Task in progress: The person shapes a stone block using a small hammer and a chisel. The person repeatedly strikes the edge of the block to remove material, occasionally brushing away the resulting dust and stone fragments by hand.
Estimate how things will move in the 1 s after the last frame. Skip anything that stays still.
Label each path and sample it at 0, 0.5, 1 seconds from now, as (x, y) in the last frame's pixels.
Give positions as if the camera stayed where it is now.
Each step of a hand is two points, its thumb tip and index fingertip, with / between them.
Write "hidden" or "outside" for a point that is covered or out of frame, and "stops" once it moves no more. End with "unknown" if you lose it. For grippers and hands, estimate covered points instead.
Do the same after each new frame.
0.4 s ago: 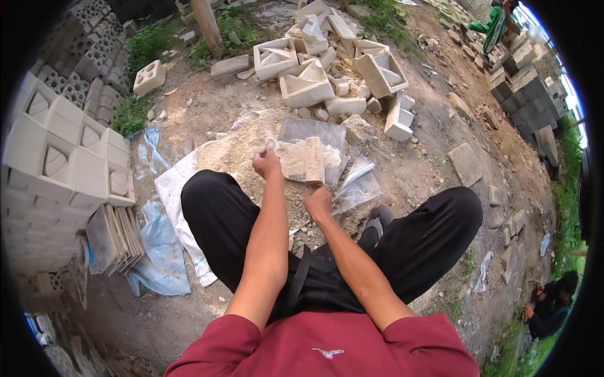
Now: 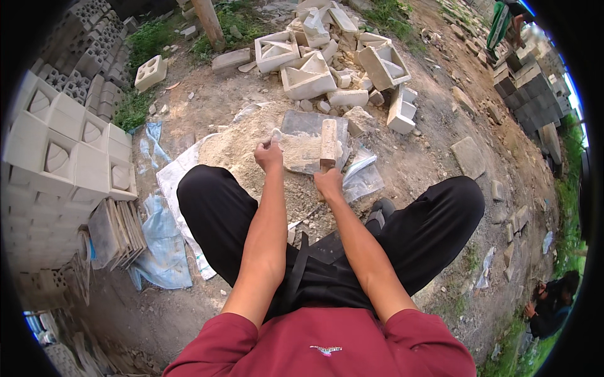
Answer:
left hand: (276, 135)/(275, 140) (309, 155)/(307, 160) (311, 160)/(307, 164)

